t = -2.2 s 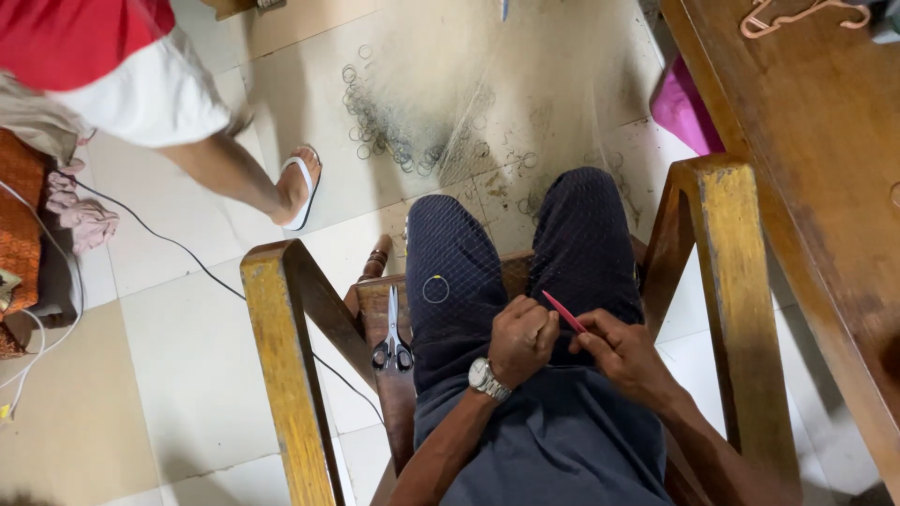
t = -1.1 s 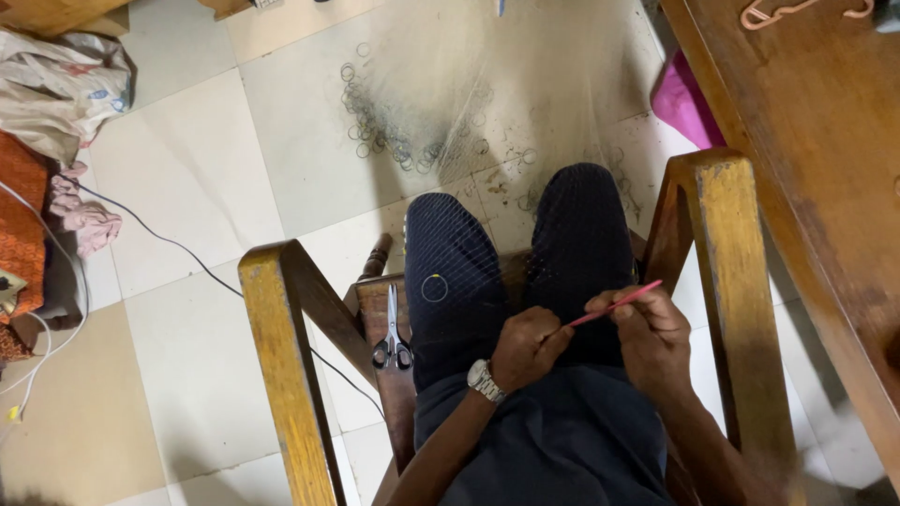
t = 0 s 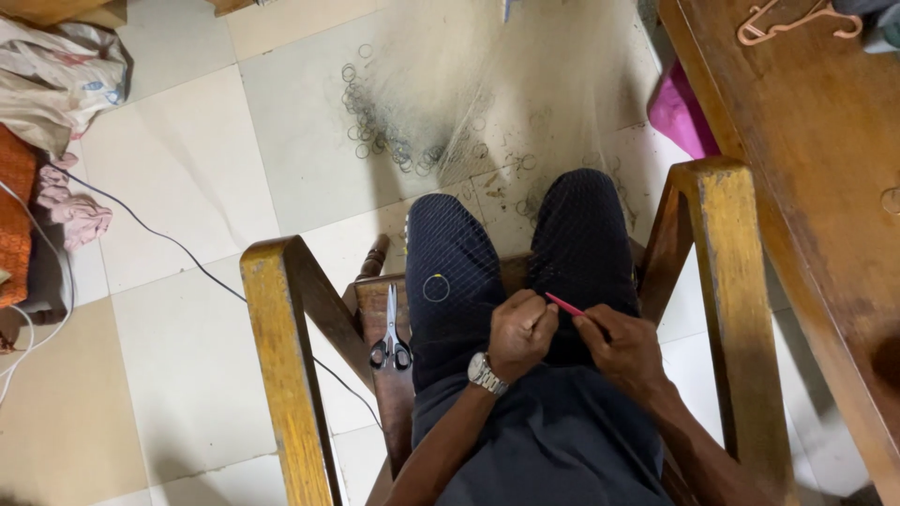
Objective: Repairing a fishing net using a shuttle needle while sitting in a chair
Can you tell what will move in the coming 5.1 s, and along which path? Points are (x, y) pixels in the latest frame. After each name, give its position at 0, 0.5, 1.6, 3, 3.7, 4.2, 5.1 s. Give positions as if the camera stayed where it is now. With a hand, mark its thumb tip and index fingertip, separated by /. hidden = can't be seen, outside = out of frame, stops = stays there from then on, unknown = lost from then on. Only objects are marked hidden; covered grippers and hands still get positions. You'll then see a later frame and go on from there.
pink netting shuttle needle: (570, 308) (566, 311) (747, 274) (495, 483) (464, 481) (422, 480) (431, 479)
left hand: (555, 300)/(535, 328) (551, 303)/(535, 328) (555, 335)/(541, 346) (518, 279)/(528, 288) (507, 284)/(514, 291) (545, 303)/(515, 303) (547, 302)/(515, 307)
right hand: (577, 313)/(578, 318) (575, 319)/(573, 315) (719, 288)/(706, 274) (496, 478)/(487, 503) (467, 486)/(453, 501) (437, 476)/(406, 478) (436, 479)/(418, 492)

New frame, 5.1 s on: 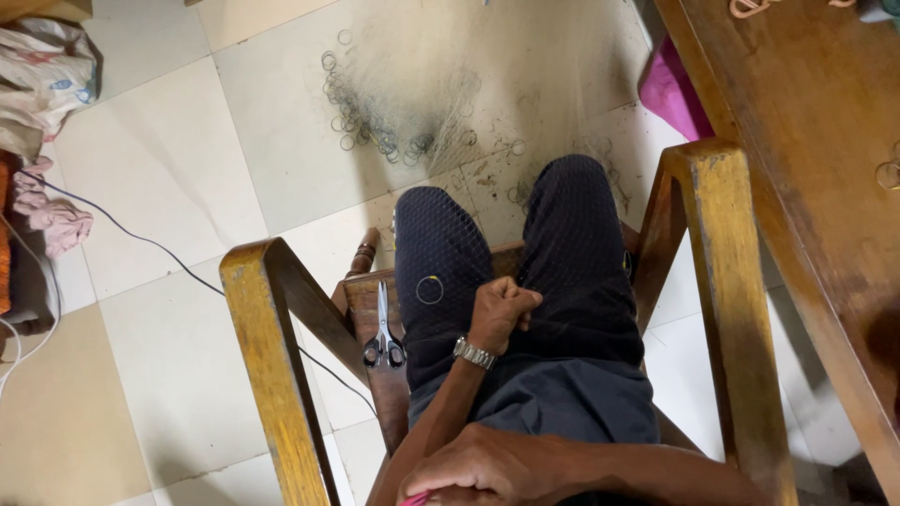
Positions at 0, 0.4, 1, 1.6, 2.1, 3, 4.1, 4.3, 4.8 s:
pink netting shuttle needle: (416, 499) (413, 498) (536, 283) (559, 295) (563, 305) (547, 278) (540, 279) (544, 271) (564, 254)
right hand: (420, 500)/outside (423, 497)/(407, 505) (535, 312)/(528, 301) (559, 309)/(555, 288) (567, 320)/(564, 314) (548, 288)/(550, 277) (548, 289)/(543, 280) (550, 285)/(546, 279) (573, 272)/(569, 266)

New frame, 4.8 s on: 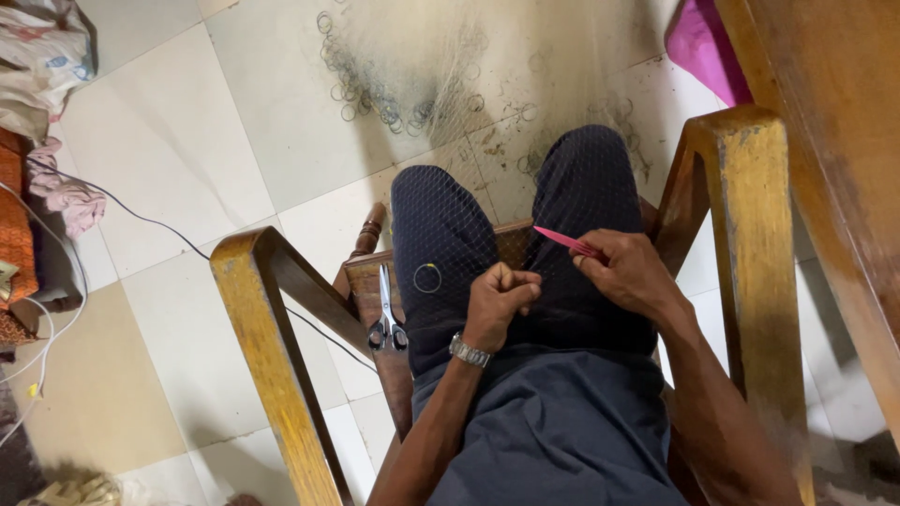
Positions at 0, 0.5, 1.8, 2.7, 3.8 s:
pink netting shuttle needle: (570, 243) (540, 303) (535, 329) (534, 325) (532, 320)
left hand: (537, 290)/(506, 290) (530, 287)/(504, 290) (539, 295)/(506, 294) (531, 303)/(502, 292) (521, 300)/(493, 296)
right hand: (579, 262)/(574, 256) (556, 314)/(543, 294) (555, 337)/(542, 321) (553, 338)/(549, 323) (545, 333)/(539, 313)

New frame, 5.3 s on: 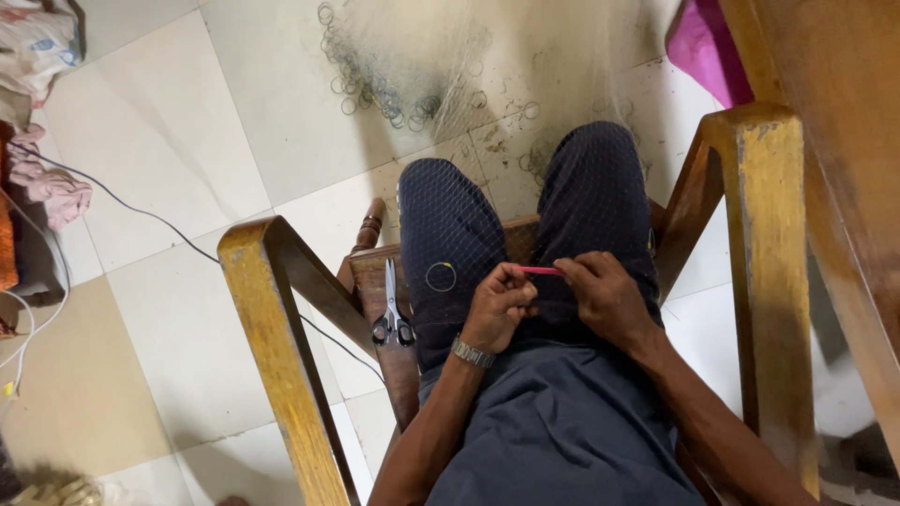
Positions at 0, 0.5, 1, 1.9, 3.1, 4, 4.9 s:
pink netting shuttle needle: (546, 270) (510, 299) (376, 453) (352, 475) (290, 465) (268, 439) (560, 293)
left hand: (535, 290)/(522, 274) (525, 284)/(517, 269) (515, 274)/(515, 271) (514, 275)/(523, 280) (533, 301)/(511, 292) (532, 289)/(509, 295) (533, 278)/(511, 281)
right hand: (563, 272)/(556, 265) (523, 295)/(519, 295) (403, 415)/(406, 422) (375, 445)/(376, 447) (339, 415)/(328, 433) (308, 401)/(309, 407) (581, 306)/(571, 295)

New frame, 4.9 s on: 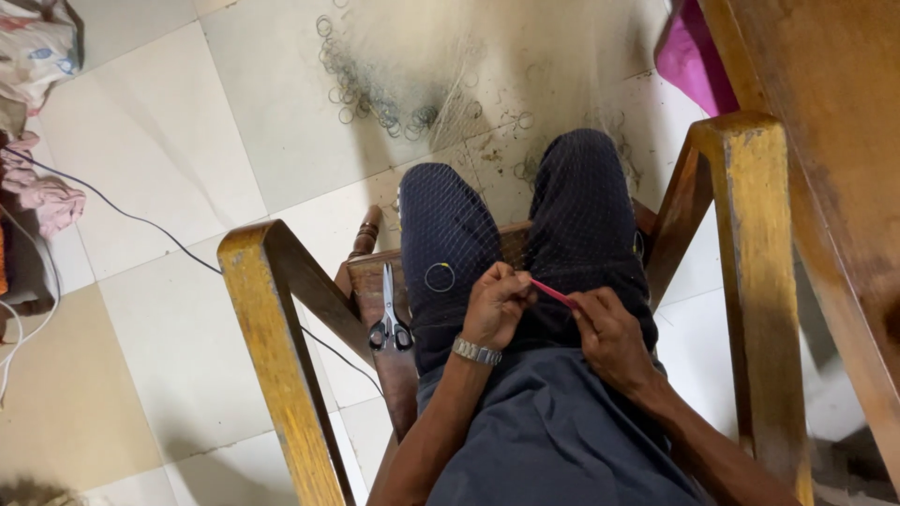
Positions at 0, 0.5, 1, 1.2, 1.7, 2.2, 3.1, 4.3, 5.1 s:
pink netting shuttle needle: (555, 294) (546, 283) (503, 255) (394, 418) (296, 469) (540, 216) (571, 291) (552, 275) (431, 467)
left hand: (530, 279)/(508, 283) (533, 281)/(511, 284) (532, 292)/(516, 288) (531, 289)/(508, 291) (527, 299)/(503, 299) (525, 294)/(505, 292) (529, 293)/(508, 290) (532, 294)/(509, 290) (521, 300)/(508, 295)
right hand: (576, 306)/(566, 296) (568, 296)/(558, 278) (516, 266)/(511, 263) (433, 377)/(422, 374) (325, 462)/(323, 463) (565, 219)/(555, 214) (594, 292)/(588, 287) (584, 267)/(565, 265) (450, 398)/(445, 404)

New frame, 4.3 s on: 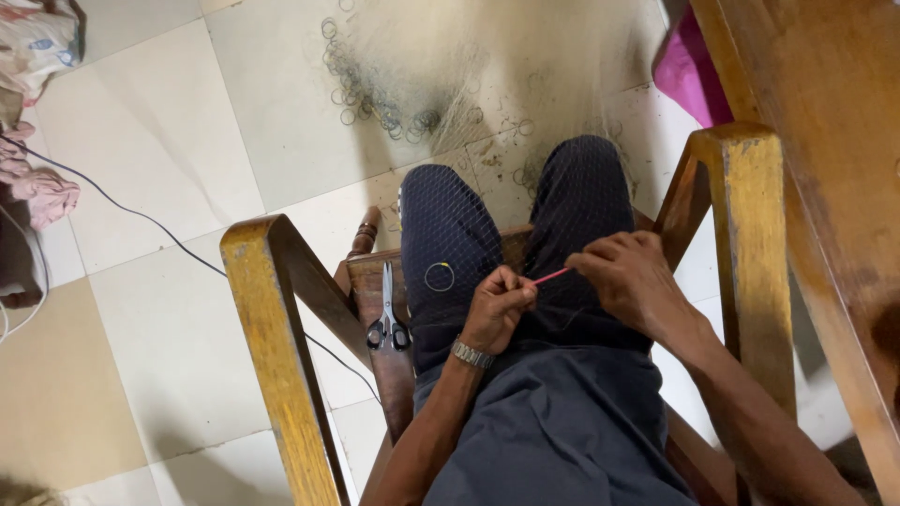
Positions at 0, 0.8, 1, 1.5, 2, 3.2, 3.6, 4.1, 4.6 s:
pink netting shuttle needle: (555, 274) (436, 460) (323, 505) (293, 407) (292, 404) (564, 294) (558, 297) (523, 278) (524, 272)
left hand: (534, 294)/(511, 290) (523, 299)/(510, 295) (513, 287)/(511, 288) (525, 291)/(525, 284) (523, 288)/(512, 284) (522, 296)/(511, 292) (522, 296)/(510, 299) (524, 300)/(511, 298) (526, 288)/(512, 289)
right hand: (587, 267)/(569, 264) (456, 392)/(450, 398) (347, 483)/(333, 488) (335, 387)/(321, 376) (335, 386)/(322, 376) (605, 300)/(591, 293) (587, 303)/(573, 296) (543, 285)/(535, 280) (544, 278)/(537, 274)

